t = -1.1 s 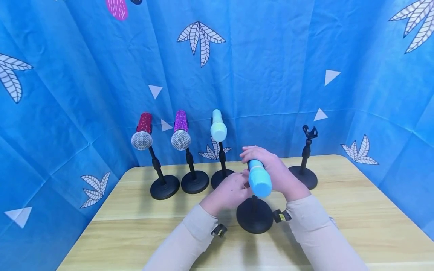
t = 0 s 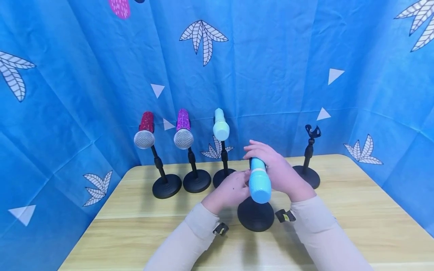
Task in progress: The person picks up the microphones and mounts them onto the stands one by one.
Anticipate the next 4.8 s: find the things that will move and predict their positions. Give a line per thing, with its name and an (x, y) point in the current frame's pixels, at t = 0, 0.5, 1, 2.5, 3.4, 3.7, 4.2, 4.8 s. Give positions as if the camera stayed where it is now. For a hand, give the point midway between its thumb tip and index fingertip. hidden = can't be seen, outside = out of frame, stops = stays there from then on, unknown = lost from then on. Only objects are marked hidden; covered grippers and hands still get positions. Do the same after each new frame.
blue microphone: (258, 174) (259, 171) (252, 161) (250, 163) (251, 163) (251, 163) stops
black microphone stand: (256, 205) (255, 205) (250, 193) stops
left hand: (255, 183) (256, 184) (250, 175) (248, 176) (247, 173) stops
right hand: (244, 167) (263, 171) (255, 210) (252, 219) stops

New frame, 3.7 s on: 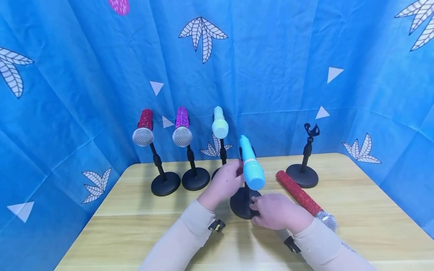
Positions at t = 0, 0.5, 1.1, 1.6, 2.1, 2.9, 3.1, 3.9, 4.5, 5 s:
blue microphone: (250, 161) (250, 161) (253, 161) (252, 160) (249, 160) (248, 161) (248, 161) (251, 156) (252, 142) (253, 142)
left hand: (245, 172) (246, 169) (248, 171) (249, 169) (246, 170) (245, 169) (244, 169) (243, 164) (241, 153) (245, 154)
right hand: (250, 216) (250, 215) (250, 215) (249, 215) (249, 214) (246, 181) (242, 171) (245, 179) stops

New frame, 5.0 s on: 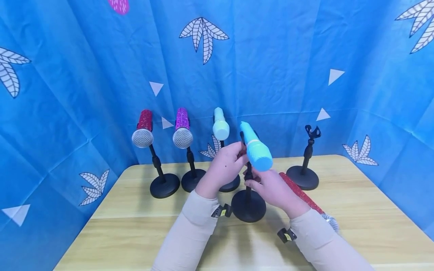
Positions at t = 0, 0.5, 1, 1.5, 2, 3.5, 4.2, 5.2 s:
right hand: (245, 183) (243, 174) (244, 179) (242, 177) (243, 176) (241, 177) (241, 178) (243, 181)

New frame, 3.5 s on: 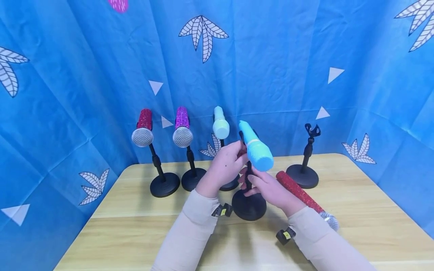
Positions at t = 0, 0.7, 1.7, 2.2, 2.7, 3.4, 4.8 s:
blue microphone: (254, 144) (255, 144) (256, 144) (255, 144) (255, 144) (258, 140) (259, 122)
black microphone stand: (249, 184) (250, 185) (251, 184) (252, 185) (252, 185) (253, 180) (255, 159)
left hand: (246, 155) (245, 155) (246, 155) (247, 155) (246, 172) (250, 218) (253, 191)
right hand: (241, 176) (241, 177) (243, 180) (243, 180) (250, 186) (257, 219) (255, 196)

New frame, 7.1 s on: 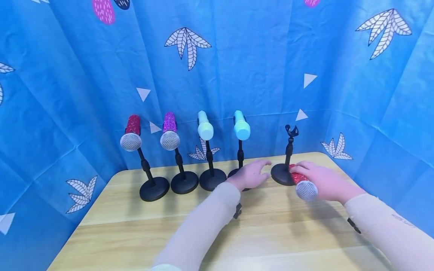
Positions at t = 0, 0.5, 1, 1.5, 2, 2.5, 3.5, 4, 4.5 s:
red glitter microphone: (302, 182) (311, 161) (311, 155) (306, 147) (299, 132) (267, 127) hidden (226, 121) (229, 123)
black microphone stand: (288, 154) (288, 154) (289, 157) (287, 167) (277, 180) (264, 199) (258, 204) stops
left hand: (269, 169) (288, 151) (293, 150) (292, 161) (282, 175) (268, 194) (262, 201) (262, 202) (259, 204)
right hand: (292, 184) (304, 167) (308, 169) (302, 162) (289, 145) (265, 151) (246, 173) stops

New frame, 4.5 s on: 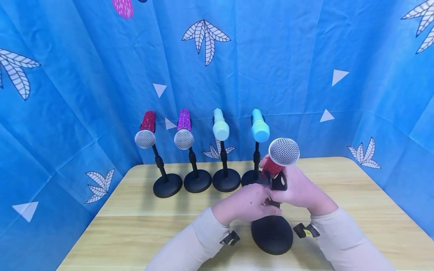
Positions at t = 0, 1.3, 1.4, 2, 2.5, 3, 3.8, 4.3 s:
red glitter microphone: (278, 160) (279, 189) (279, 189) (276, 187) (276, 185) (274, 183) stops
black microphone stand: (274, 212) (271, 219) (271, 219) (270, 219) stops
left hand: (276, 211) (272, 207) (270, 207) (269, 202) (268, 199) (271, 198) stops
right hand: (262, 180) (259, 182) (259, 182) (258, 183) (259, 180) (260, 179) (285, 204) (271, 228)

